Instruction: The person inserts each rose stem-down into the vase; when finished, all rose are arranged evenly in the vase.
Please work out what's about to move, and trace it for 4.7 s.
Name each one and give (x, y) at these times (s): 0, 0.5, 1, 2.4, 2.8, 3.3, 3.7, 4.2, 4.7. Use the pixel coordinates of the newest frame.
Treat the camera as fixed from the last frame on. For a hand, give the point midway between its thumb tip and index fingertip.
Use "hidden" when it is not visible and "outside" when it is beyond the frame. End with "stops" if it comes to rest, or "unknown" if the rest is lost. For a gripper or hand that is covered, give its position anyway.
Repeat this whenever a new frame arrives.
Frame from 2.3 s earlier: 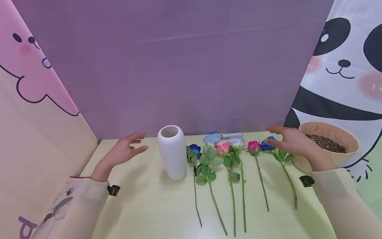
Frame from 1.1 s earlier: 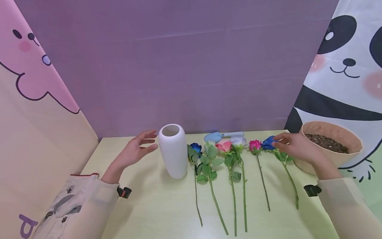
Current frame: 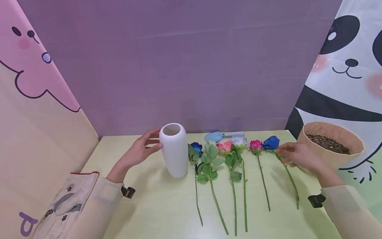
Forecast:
right hand: (280, 149) (283, 152) (286, 157) (291, 164) (291, 164) (290, 166) (287, 166) (285, 171) (285, 170)

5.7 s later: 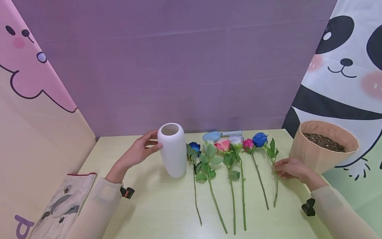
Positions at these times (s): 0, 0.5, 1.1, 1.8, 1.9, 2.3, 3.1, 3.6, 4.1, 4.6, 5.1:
blue rose with leafy stem: (273, 161) (272, 160) (271, 152) (268, 142) (268, 140) (263, 135) (255, 129) (250, 123) (244, 116) (235, 110) (230, 106)
right hand: (277, 166) (275, 163) (274, 154) (271, 145) (270, 144) (266, 138) (256, 133) (252, 127) (245, 121) (237, 115) (231, 109)

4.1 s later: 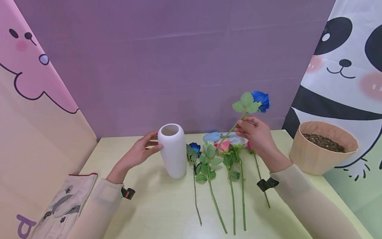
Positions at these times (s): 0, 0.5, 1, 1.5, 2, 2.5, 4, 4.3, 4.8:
blue rose with leafy stem: (244, 117) (235, 111) (229, 106) (226, 102) (223, 100) (215, 102) (194, 111) (191, 111) (186, 112)
right hand: (245, 121) (236, 115) (231, 110) (228, 105) (225, 103) (218, 106) (196, 116) (194, 117) (189, 120)

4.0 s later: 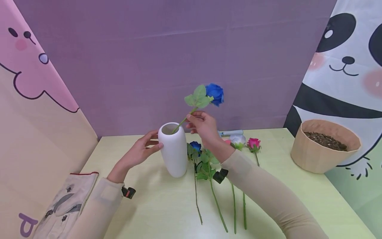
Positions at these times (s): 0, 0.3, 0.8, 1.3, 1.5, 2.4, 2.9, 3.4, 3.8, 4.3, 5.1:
blue rose with leafy stem: (195, 110) (192, 110) (186, 111) (184, 113) stops
right hand: (196, 115) (194, 116) (189, 119) (187, 121) (188, 123) (205, 126) (217, 129) (230, 134) (243, 138) (255, 142) (262, 155)

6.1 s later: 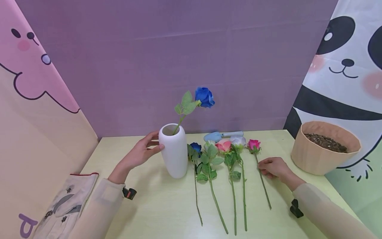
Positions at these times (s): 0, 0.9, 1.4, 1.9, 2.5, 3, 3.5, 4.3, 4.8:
magenta rose with bare stem: (260, 170) (260, 168) (260, 163) (256, 161) (249, 154) (242, 146) (236, 140) (231, 131) (228, 124)
right hand: (263, 164) (264, 163) (263, 156) (258, 152) (253, 146) (247, 140) (242, 134) (236, 126) (234, 119)

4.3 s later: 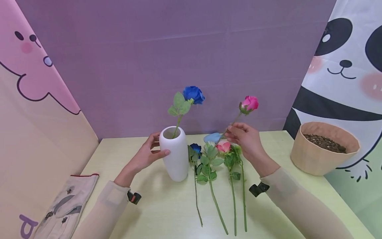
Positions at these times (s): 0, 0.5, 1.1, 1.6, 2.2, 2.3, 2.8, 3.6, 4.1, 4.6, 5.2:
magenta rose with bare stem: (227, 129) (224, 122) (221, 112) (220, 110) (211, 111) (208, 112) (200, 114) (193, 115) (189, 117) stops
right hand: (235, 127) (233, 120) (228, 112) (228, 108) (217, 110) (214, 111) (208, 114) (197, 118) (193, 122) (193, 125) (208, 130)

